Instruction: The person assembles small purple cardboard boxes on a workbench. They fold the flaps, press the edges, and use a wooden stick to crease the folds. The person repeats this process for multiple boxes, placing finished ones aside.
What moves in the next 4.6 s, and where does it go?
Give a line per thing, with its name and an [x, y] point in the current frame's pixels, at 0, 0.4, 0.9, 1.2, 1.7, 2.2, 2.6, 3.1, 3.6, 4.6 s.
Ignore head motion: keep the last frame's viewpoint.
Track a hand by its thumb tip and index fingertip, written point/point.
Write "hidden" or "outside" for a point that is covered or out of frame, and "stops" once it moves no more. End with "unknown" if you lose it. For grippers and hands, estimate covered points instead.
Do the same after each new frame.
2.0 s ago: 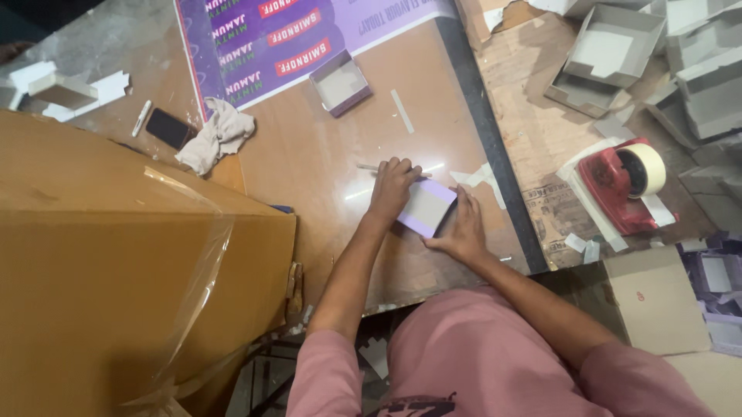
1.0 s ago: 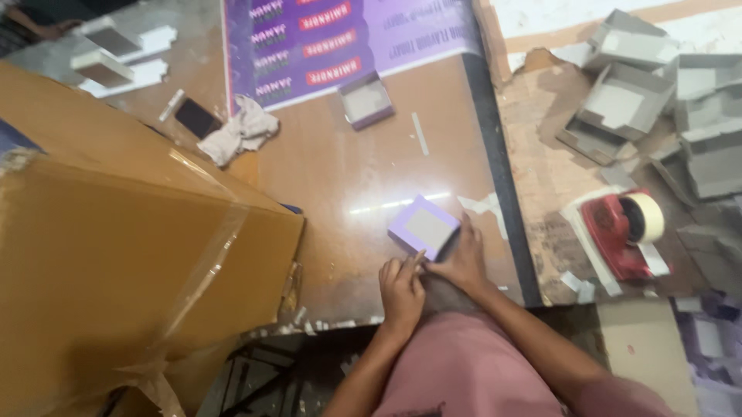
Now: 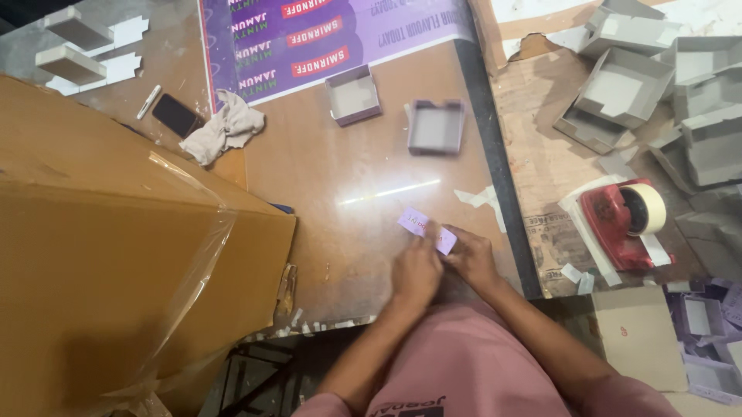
small purple cardboard box: [427, 232] [427, 228] [436, 218] [422, 246] [422, 244] [425, 253] [424, 257] [423, 241] [426, 244] [461, 245]
wooden creasing stick: [428, 241] [437, 244] [388, 204] [378, 227] [376, 239] [428, 272] [382, 225] [440, 261] [404, 223] [422, 203]
left hand: [431, 246]/[430, 217] [437, 252]/[440, 226] [391, 206]/[382, 188] [382, 223]/[374, 206] [376, 241]/[374, 223] [425, 280]/[435, 258] [383, 229]/[387, 210] [430, 272]/[442, 249] [400, 232]/[407, 211] [449, 217]/[459, 210]
right hand: [441, 249]/[443, 223] [441, 249]/[445, 223] [449, 236]/[452, 222] [445, 239]/[468, 223] [423, 262]/[425, 265] [433, 285]/[425, 270] [438, 273]/[428, 262] [439, 268]/[431, 264] [439, 270]/[429, 262] [464, 274]/[486, 221]

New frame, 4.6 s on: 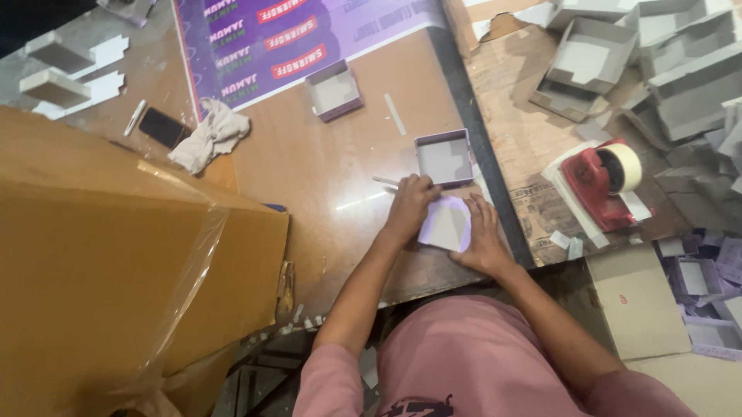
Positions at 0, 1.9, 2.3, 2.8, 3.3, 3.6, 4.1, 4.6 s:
small purple cardboard box: [444, 159] [444, 159] [443, 159] [404, 243] [396, 235] [392, 244] [393, 247] [408, 229]
wooden creasing stick: [403, 186] [388, 273] [403, 266] [379, 228] [384, 234] [388, 237] [394, 243] [379, 225]
left hand: [431, 197]/[439, 190] [409, 269]/[414, 258] [402, 267]/[401, 254] [376, 232]/[378, 213] [405, 258]/[409, 237] [402, 264]/[406, 241] [392, 254]/[397, 227] [383, 238]/[382, 215]
right hand: [451, 253]/[467, 198] [714, 350]/[739, 344] [432, 207]/[434, 179] [396, 235]/[392, 227] [417, 269]/[408, 248] [420, 266]/[411, 255] [426, 263]/[417, 254] [420, 247]/[412, 243]

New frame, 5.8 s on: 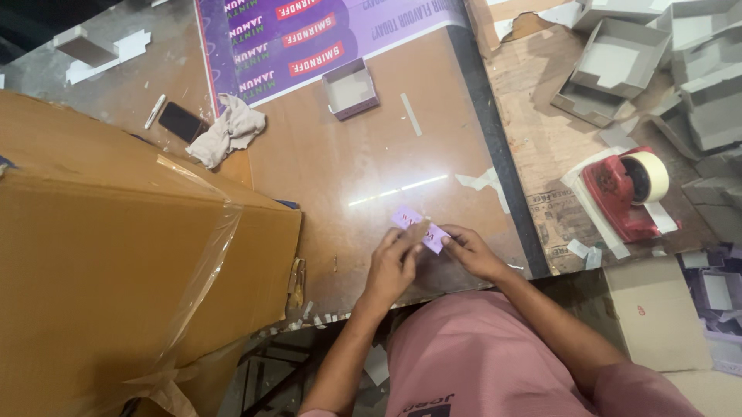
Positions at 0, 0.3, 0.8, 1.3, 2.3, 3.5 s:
small purple cardboard box: [421, 229] [420, 224] [424, 225] [412, 237] [426, 225] [435, 219]
wooden creasing stick: [416, 235] [438, 241] [396, 207] [408, 277] [441, 248] [422, 258]
left hand: [414, 249]/[416, 227] [430, 255]/[437, 230] [389, 223]/[391, 197] [402, 289]/[404, 261] [428, 256]/[441, 232] [407, 266]/[417, 246]
right hand: [442, 241]/[430, 235] [442, 244]/[435, 244] [442, 240]/[431, 234] [437, 265]/[429, 263] [434, 260]/[429, 255] [447, 241]/[436, 232]

